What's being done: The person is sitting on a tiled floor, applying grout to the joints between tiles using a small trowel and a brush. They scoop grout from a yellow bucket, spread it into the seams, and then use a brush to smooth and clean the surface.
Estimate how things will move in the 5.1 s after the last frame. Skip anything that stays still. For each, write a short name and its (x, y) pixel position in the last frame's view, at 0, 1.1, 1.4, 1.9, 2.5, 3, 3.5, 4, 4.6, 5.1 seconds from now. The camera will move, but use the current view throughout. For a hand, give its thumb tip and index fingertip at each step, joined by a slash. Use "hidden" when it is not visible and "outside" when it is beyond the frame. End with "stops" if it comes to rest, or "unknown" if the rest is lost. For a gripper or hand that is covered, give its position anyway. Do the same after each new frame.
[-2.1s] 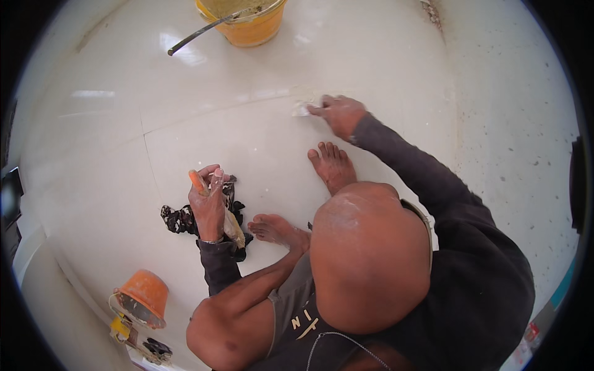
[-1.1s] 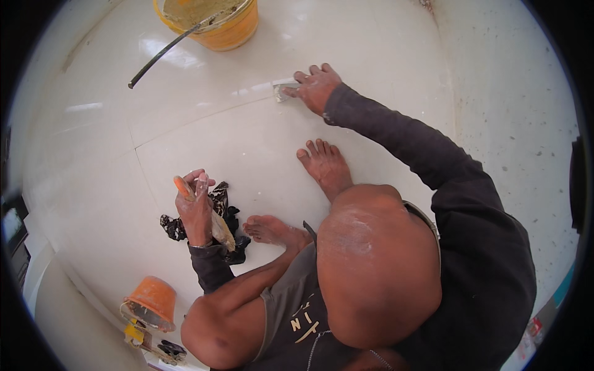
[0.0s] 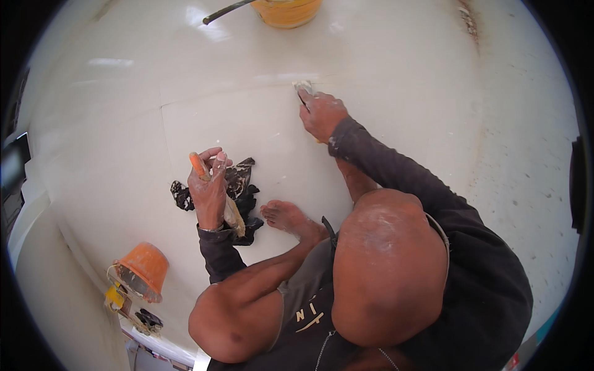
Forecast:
putty knife with yellow handle: (305, 97) (346, 95) (349, 103) (246, 135) (276, 123) (297, 111) (242, 131) (213, 128) (180, 139) (216, 131)
paintbrush with orange-tipped handle: (218, 193) (196, 214) (192, 226) (182, 240) (181, 243) (183, 235) (172, 247) (168, 251) (166, 259) (168, 252)
left hand: (223, 153)/(219, 151) (194, 177)/(194, 174) (188, 189)/(188, 184) (175, 208)/(177, 204) (175, 210)/(175, 205) (177, 204)/(177, 198) (164, 219)/(165, 214) (160, 222)/(163, 216) (156, 233)/(158, 227) (156, 227)/(159, 222)
right hand: (304, 109)/(305, 93) (364, 101)/(350, 95) (350, 114)/(341, 99) (242, 134)/(244, 117) (283, 125)/(281, 118) (294, 123)/(296, 116) (236, 138)/(243, 125) (212, 140)/(215, 120) (183, 142)/(185, 137) (221, 131)/(227, 129)

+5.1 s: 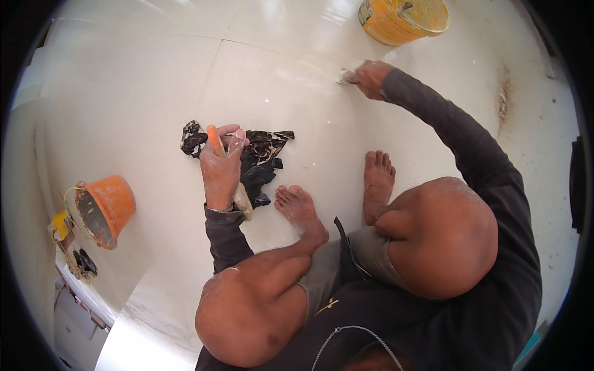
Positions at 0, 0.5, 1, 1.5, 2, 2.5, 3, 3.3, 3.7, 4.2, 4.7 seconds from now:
putty knife with yellow handle: (350, 78) (418, 105) (420, 68) (348, 42) (337, 38) (459, 82) (408, 134) (361, 113) (221, 138) (244, 103) (348, 70)
paintbrush with orange-tipped handle: (229, 173) (254, 162) (260, 165) (240, 168) (233, 190) (327, 147) (389, 184) (340, 178) (277, 207) (353, 95) (411, 69)
left hand: (241, 129)/(236, 128) (276, 113)/(267, 111) (277, 117)/(268, 116) (255, 127)/(247, 130) (239, 152)/(233, 152) (324, 110)/(318, 111) (410, 156)/(393, 148) (368, 142)/(356, 142) (239, 168)/(258, 153) (283, 134)/(283, 108) (363, 109)/(354, 88)
right hand: (359, 81)/(359, 83) (421, 110)/(414, 105) (427, 77)/(410, 62) (364, 43)/(347, 39) (357, 38)/(341, 34) (462, 87)/(456, 83) (416, 134)/(409, 128) (374, 107)/(362, 111) (308, 166)/(297, 156) (356, 107)/(351, 96) (407, 66)/(409, 64)

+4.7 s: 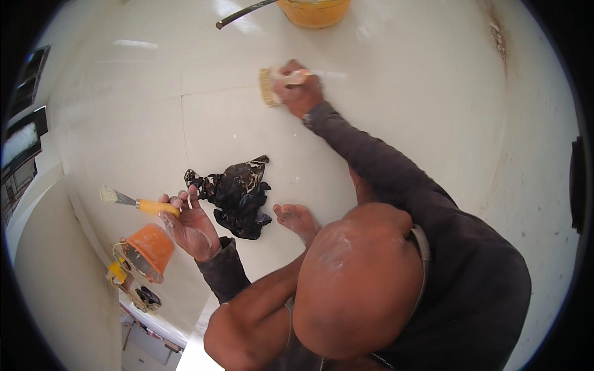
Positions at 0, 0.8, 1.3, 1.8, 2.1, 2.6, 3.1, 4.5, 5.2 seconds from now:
putty knife with yellow handle: (139, 204) (151, 185) (154, 254) (97, 287) (115, 280) (117, 278) (102, 247) (131, 113) (132, 113)
paintbrush with orange-tipped handle: (286, 82) (459, 132) (502, 202) (453, 204) (503, 249) (129, 270) (105, 242) (135, 201) (132, 194)
left hand: (161, 219)/(163, 197) (172, 202)/(176, 177) (175, 264)/(173, 233) (116, 295)/(113, 265) (130, 286)/(130, 276) (134, 290)/(133, 276) (109, 249)/(111, 247) (131, 203)/(136, 203) (128, 196)/(135, 195)
right hand: (276, 84)/(282, 77) (455, 128)/(461, 126) (500, 195)/(504, 195) (460, 204)/(464, 200) (496, 243)/(507, 240) (131, 284)/(133, 261) (89, 248)/(79, 237) (129, 113)/(134, 115) (130, 111)/(134, 115)

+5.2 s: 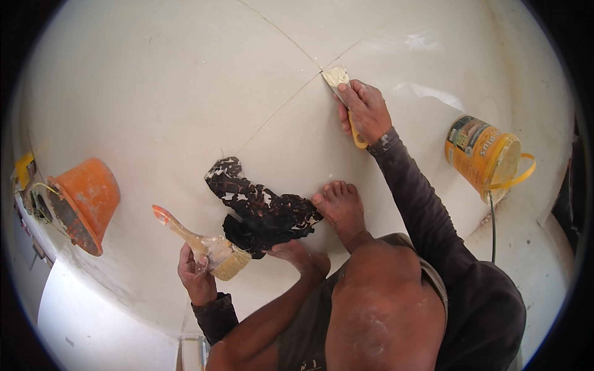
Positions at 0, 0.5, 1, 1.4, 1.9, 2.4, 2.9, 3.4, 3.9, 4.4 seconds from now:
putty knife with yellow handle: (344, 97) (355, 121) (488, 262) (481, 262) (432, 244) (355, 115) (341, 93) (344, 111) (339, 108) (349, 113)
paintbrush with orange-tipped handle: (204, 245) (202, 258) (310, 295) (318, 327) (206, 292) (203, 251) (209, 235) (202, 245) (197, 253) (193, 258)
left hand: (204, 257)/(195, 236) (199, 269)/(189, 246) (319, 316)/(291, 276) (324, 345)/(301, 313) (207, 309)/(190, 277) (204, 263)/(193, 240) (208, 247)/(198, 227) (202, 258)/(192, 237) (196, 267)/(186, 244) (194, 267)/(183, 247)
right hand: (343, 86)/(346, 108) (362, 96)/(346, 112) (486, 263)/(486, 254) (481, 264)/(488, 255) (429, 249)/(431, 239) (354, 120)/(359, 120) (344, 99)/(348, 97) (340, 110)/(343, 109) (334, 106)/(339, 102) (346, 116)/(348, 122)

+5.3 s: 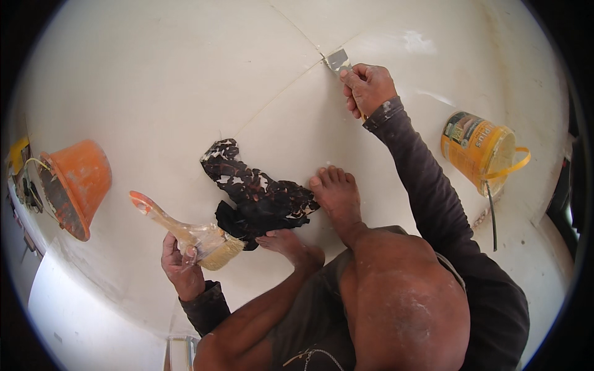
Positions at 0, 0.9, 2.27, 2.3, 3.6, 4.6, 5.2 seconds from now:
putty knife with yellow handle: (345, 72) (347, 74) (349, 96) (349, 95) (343, 63) (346, 72) (361, 80)
paintbrush with orange-tipped handle: (189, 234) (192, 233) (189, 247) (189, 247) hidden (184, 240) (189, 239)
left hand: (190, 249)/(178, 226) (192, 247)/(180, 223) (188, 261)/(175, 237) unknown
right hand: (342, 71)/(347, 89) (348, 73)/(354, 93) (346, 84)/(348, 100) (345, 83)/(348, 100) (343, 70)/(349, 78) (347, 76)/(351, 81) (358, 72)/(359, 89)

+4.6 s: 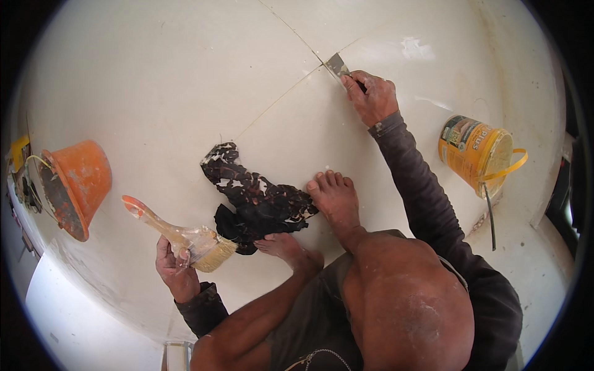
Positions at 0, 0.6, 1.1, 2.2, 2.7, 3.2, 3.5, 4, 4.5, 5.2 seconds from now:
putty knife with yellow handle: (344, 74) (359, 82) (334, 90) (346, 83) (359, 79) (337, 87) (340, 90) (366, 86) (321, 90) (296, 99)
paintbrush with orange-tipped handle: (185, 237) (190, 236) (193, 236) (185, 239) (183, 240) (185, 240) (194, 241) (198, 247) (185, 237) (173, 250)
left hand: (184, 251)/(172, 229) (190, 250)/(176, 226) (192, 251)/(179, 228) (184, 254)/(171, 231) (184, 257)/(171, 232) (184, 255)/(171, 232) (192, 258)/(178, 233) (200, 262)/(185, 237) (183, 252)/(172, 230) (172, 264)/(162, 241)
right hand: (345, 78)/(350, 83) (356, 74)/(357, 91) (334, 77)/(333, 90) (346, 86)/(350, 90) (358, 83)/(363, 91) (339, 91)/(344, 95) (342, 96)/(345, 98) (360, 87)/(367, 92) (321, 95)/(330, 95) (308, 112)/(312, 105)

